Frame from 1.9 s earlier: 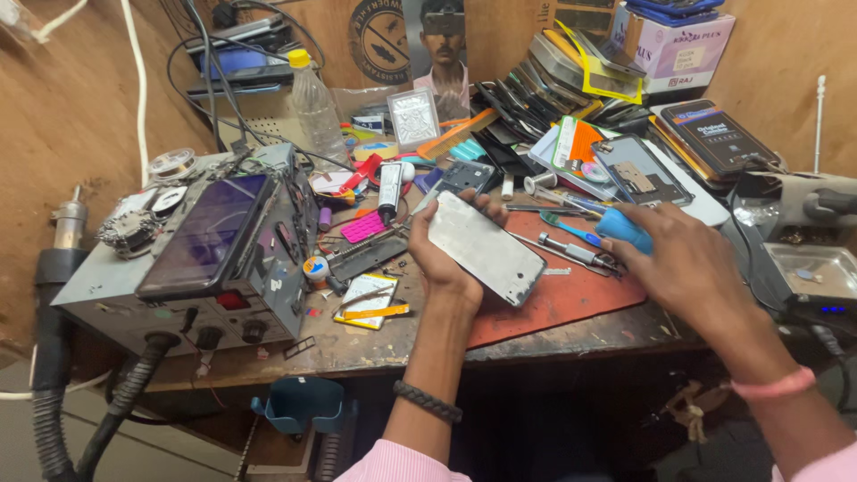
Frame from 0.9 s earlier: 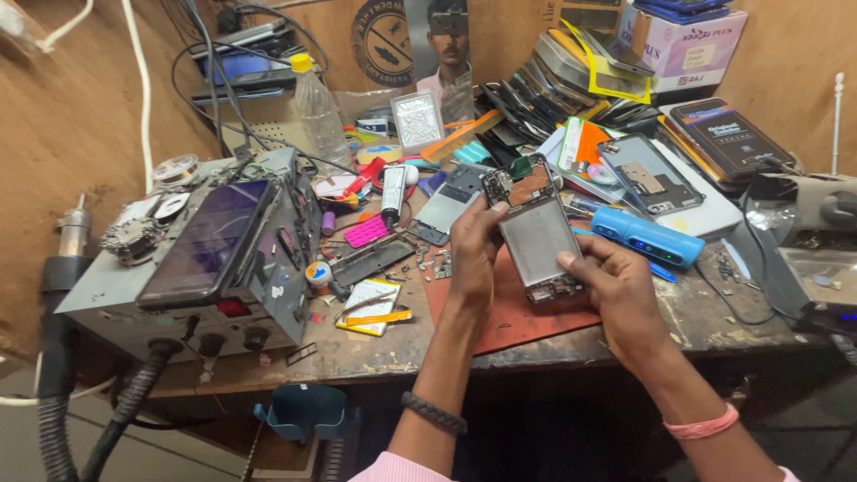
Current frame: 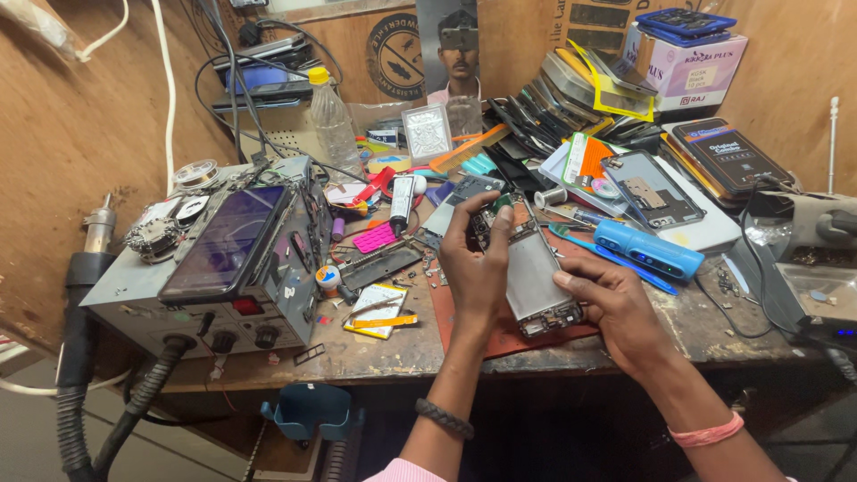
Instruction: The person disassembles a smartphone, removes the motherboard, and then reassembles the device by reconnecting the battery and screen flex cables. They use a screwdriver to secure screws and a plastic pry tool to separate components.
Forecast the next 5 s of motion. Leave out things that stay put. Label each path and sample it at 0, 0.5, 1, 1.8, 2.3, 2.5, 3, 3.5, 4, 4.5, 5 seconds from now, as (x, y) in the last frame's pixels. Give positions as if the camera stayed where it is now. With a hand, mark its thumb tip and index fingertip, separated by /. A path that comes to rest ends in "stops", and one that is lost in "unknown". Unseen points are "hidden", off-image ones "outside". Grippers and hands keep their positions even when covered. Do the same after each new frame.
opened smartphone chassis: (528, 270) (525, 269) (530, 266) (527, 268) (519, 268) (507, 255) (499, 259) (504, 254) (511, 254) (529, 242) (571, 222)
left hand: (505, 209)/(498, 196) (495, 207)/(486, 195) (516, 222)/(513, 205) (499, 208)/(487, 195) (480, 207)/(482, 202) (458, 202)/(462, 199) (446, 209)/(454, 208) (441, 210)/(458, 202) (453, 208)/(465, 206) (477, 210)/(480, 209) (446, 280)/(443, 267)
right hand: (563, 276)/(545, 269) (560, 277)/(542, 266) (561, 276)/(542, 264) (559, 277)/(540, 267) (558, 278)/(542, 269) (570, 269)/(543, 263) (559, 283)/(543, 264) (567, 273)/(552, 258) (573, 269)/(558, 255) (599, 259)/(583, 244) (639, 253)/(622, 239)

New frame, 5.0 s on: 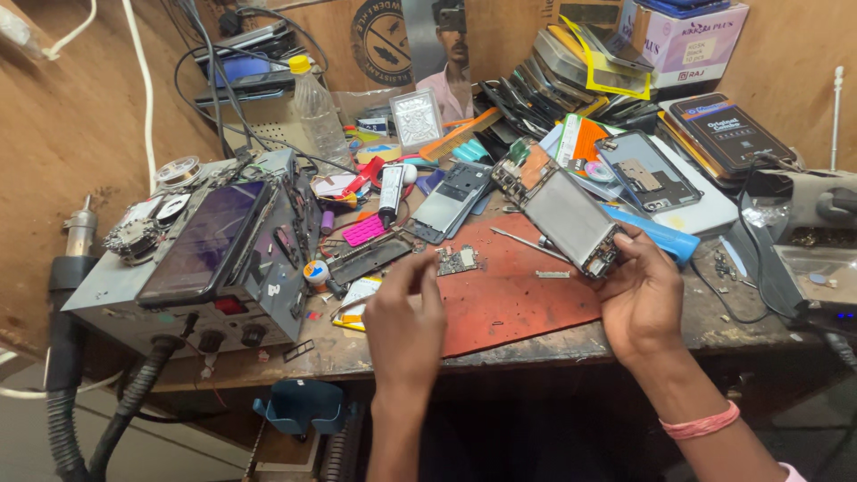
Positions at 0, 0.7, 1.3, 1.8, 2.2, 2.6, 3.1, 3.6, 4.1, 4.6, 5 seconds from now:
opened smartphone chassis: (558, 208) (574, 208) (592, 201) (637, 169) (627, 170) (557, 279) (531, 328) (520, 325) (512, 318) (505, 316) (505, 313)
left hand: (431, 270)/(429, 258) (523, 348)/(476, 296) (570, 323)/(495, 284) (651, 364)/(581, 306) (689, 385)/(635, 307) (522, 332)/(503, 310) (519, 359)/(512, 293) (495, 362)/(486, 306) (490, 360)/(485, 305) (489, 355)/(484, 300) (490, 350)/(485, 297)
right hand: (627, 237)/(611, 223) (634, 235)/(620, 219) (656, 233)/(641, 214) (720, 209)/(698, 186) (717, 206)/(694, 184) (631, 249)/(607, 249) (554, 285)/(546, 283) (578, 277)/(574, 269) (566, 272)/(573, 263) (555, 263)/(561, 258) (558, 266)/(562, 260)

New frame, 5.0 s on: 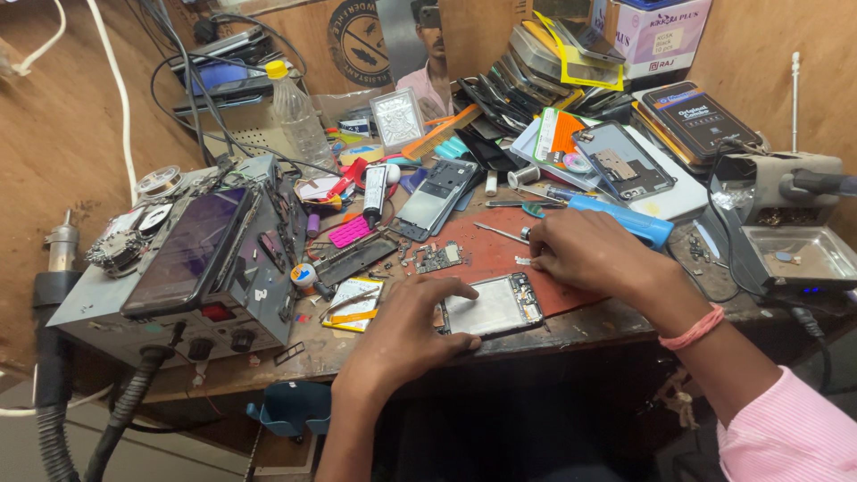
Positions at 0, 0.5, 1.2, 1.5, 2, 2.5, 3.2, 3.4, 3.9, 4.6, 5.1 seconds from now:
opened smartphone chassis: (479, 308) (477, 312) (478, 306) (477, 298) (499, 296) stops
orange flex cable with dark back: (352, 299) (352, 299) (352, 299) (352, 299) (350, 299) (338, 286) (457, 278) (490, 276) (501, 267) (523, 268) (523, 264)
small silver metal bracket: (524, 261) (518, 263) (513, 243) (510, 235) (506, 221) stops
left hand: (476, 346)/(469, 295) (479, 344)/(478, 292) (485, 336)/(478, 293) (487, 327)/(482, 285) (337, 298)/(339, 282) (346, 274)/(345, 267) (501, 269)/(495, 263) (499, 274)/(494, 268) (507, 277)/(495, 272) (526, 283)/(525, 267) (516, 281)/(525, 263)
right hand: (540, 261)/(544, 255) (526, 262)/(527, 252) (514, 248)/(514, 242) (502, 213)/(501, 206) (518, 226)/(515, 215) (522, 245)/(526, 240) (540, 263)/(532, 249) (532, 276)/(528, 262) (560, 251)/(550, 244) (554, 261)/(546, 244) (564, 261)/(553, 246)

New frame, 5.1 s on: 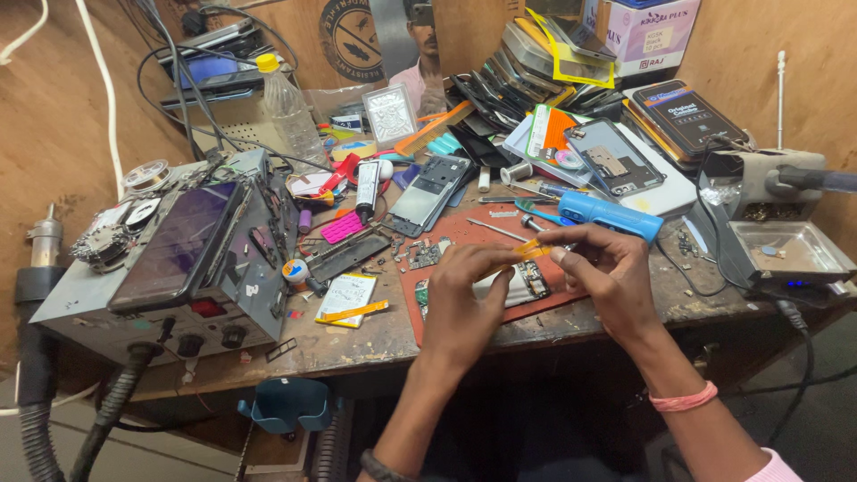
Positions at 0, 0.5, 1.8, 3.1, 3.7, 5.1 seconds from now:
orange flex cable with dark back: (516, 257) (442, 243) (469, 275) (493, 273) (494, 272) (506, 281)
left hand: (509, 274)/(518, 255) (440, 256)/(441, 240) (465, 280)/(465, 267) (485, 285)/(487, 278) (486, 283)/(496, 276) (487, 281)/(499, 276)
right hand: (556, 253)/(546, 238) (705, 234)/(681, 230) (561, 255)/(574, 256) (541, 263)/(542, 255) (537, 270)/(537, 253) (540, 272)/(534, 254)

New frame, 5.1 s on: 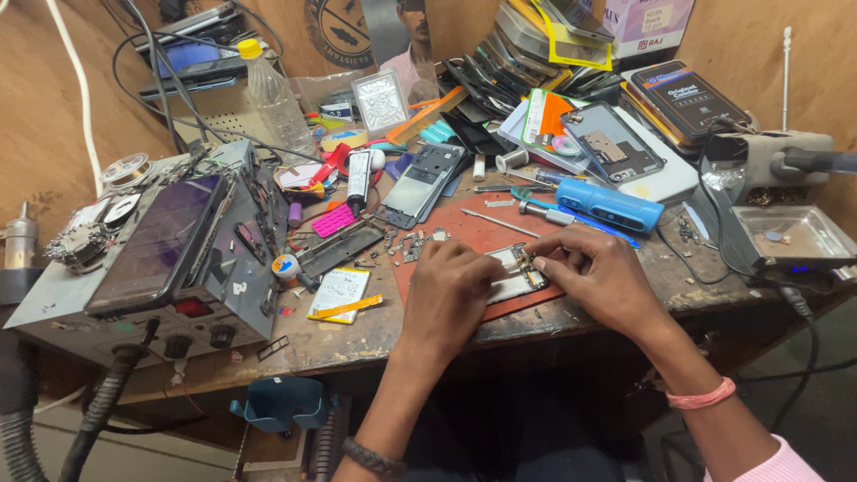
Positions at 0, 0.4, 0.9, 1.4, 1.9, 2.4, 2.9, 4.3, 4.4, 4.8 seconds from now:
orange flex cable with dark back: (506, 276) (512, 266) (523, 267) (529, 266) (528, 264) (529, 264) (529, 264) (527, 265) (526, 263) (502, 273)
left hand: (487, 276)/(499, 271) (488, 284)/(508, 269) (510, 278)/(518, 267) (509, 278)/(526, 266) (510, 280)/(528, 272) (514, 279)/(524, 273) (512, 281)/(531, 269) (513, 298)/(533, 272) (519, 293)/(533, 275) (500, 258)/(506, 236)

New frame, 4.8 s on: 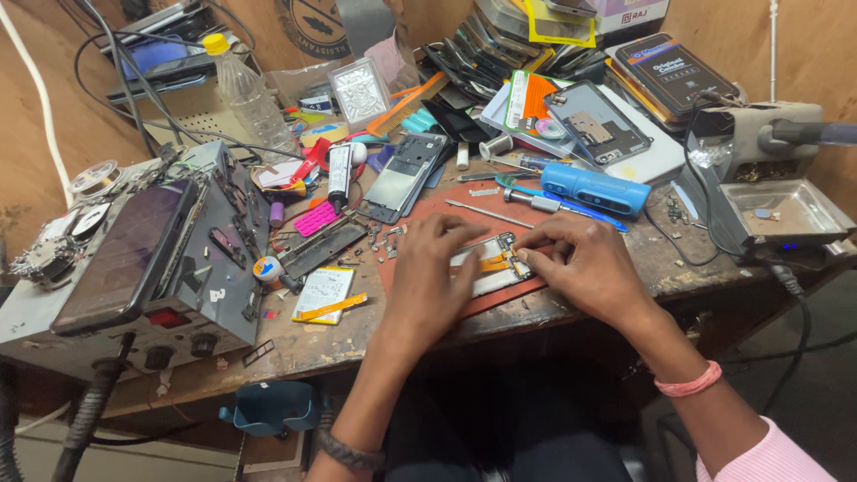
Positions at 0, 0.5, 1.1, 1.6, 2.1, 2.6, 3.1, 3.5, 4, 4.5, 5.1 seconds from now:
opened smartphone chassis: (482, 269) (481, 266) (465, 273) (482, 241) (482, 257) (482, 256) (481, 255) (482, 256) (479, 253) (471, 249) (479, 251)
orange flex cable with dark back: (482, 266) (486, 268) (480, 265) (485, 226) (485, 249) (477, 245) (471, 242) (471, 235) (476, 244) (474, 242) (484, 243)
left hand: (478, 252)/(483, 229) (497, 303)/(476, 243) (491, 228)/(485, 238) (448, 194)/(455, 200) (462, 197)/(466, 206) (454, 197)/(465, 204) (453, 198)/(467, 205) (459, 199)/(469, 200) (458, 194)/(466, 201) (455, 191)/(462, 204) (460, 196)/(466, 196)
right hand: (522, 257)/(524, 244) (523, 257)/(526, 240) (523, 239)/(524, 217) (512, 199)/(495, 204) (477, 210)/(463, 211) (481, 209)/(463, 207) (477, 229)/(464, 209) (481, 219)/(468, 207) (486, 216)/(486, 213) (465, 218)/(481, 200) (480, 203)/(479, 191)

